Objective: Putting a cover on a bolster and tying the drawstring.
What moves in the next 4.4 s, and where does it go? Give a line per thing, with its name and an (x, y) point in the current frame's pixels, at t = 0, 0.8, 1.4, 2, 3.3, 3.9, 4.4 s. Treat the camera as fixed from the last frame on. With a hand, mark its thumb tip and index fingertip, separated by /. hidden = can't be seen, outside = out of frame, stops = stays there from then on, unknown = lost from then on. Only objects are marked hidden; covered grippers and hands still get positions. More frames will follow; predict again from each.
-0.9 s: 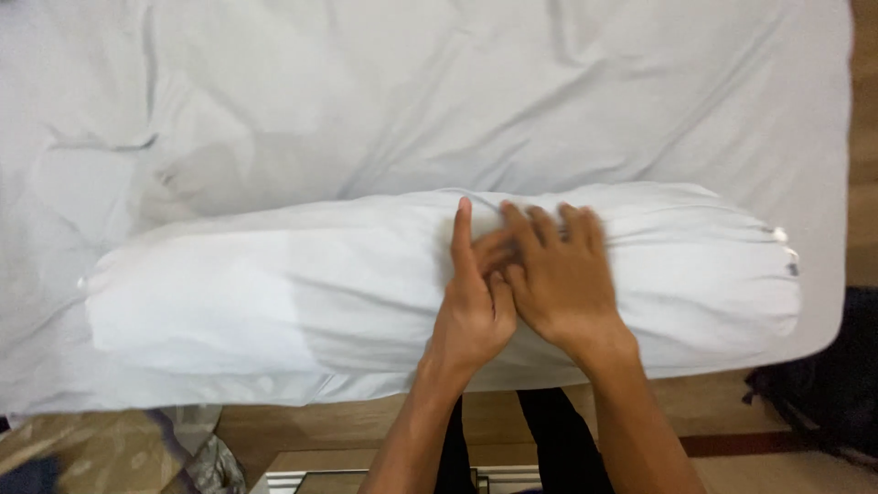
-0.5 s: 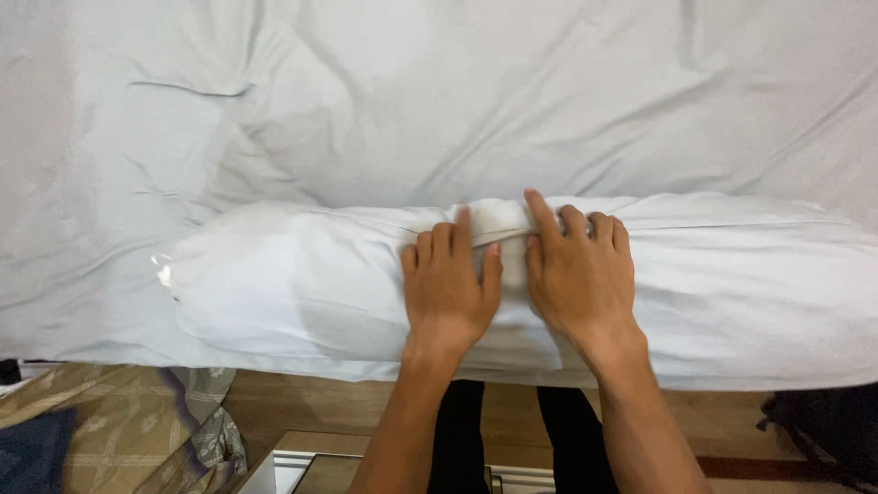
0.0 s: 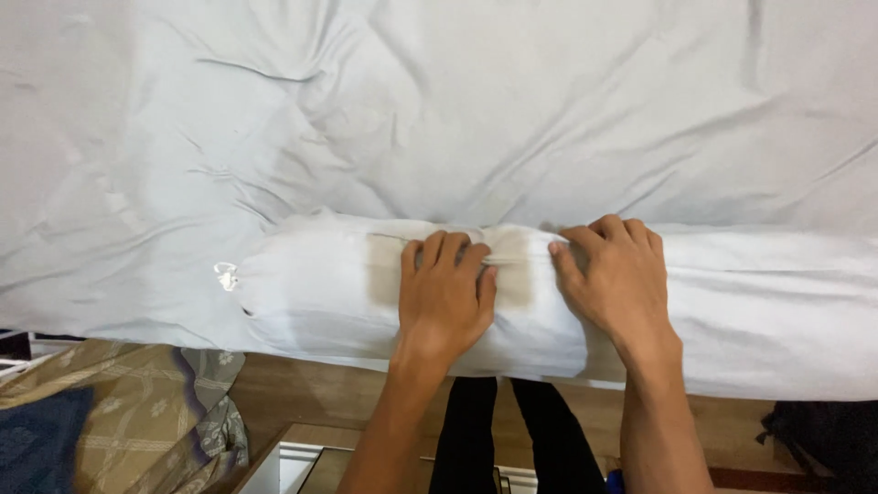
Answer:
bolster in pale grey drawstring cover: (569, 302) (532, 242) (462, 204) stops
left hand: (492, 271)/(486, 253) (474, 263)/(476, 262) (505, 300)/(488, 249) (631, 240)/(628, 192) (466, 185)/(456, 143) (241, 174)/(217, 131) (220, 220)/(195, 182)
right hand: (555, 245)/(566, 234) (556, 268)/(564, 276) (577, 286)/(591, 249) (680, 248)/(731, 213) (477, 225)/(490, 178) (266, 213)/(264, 165) (234, 220)/(223, 178)

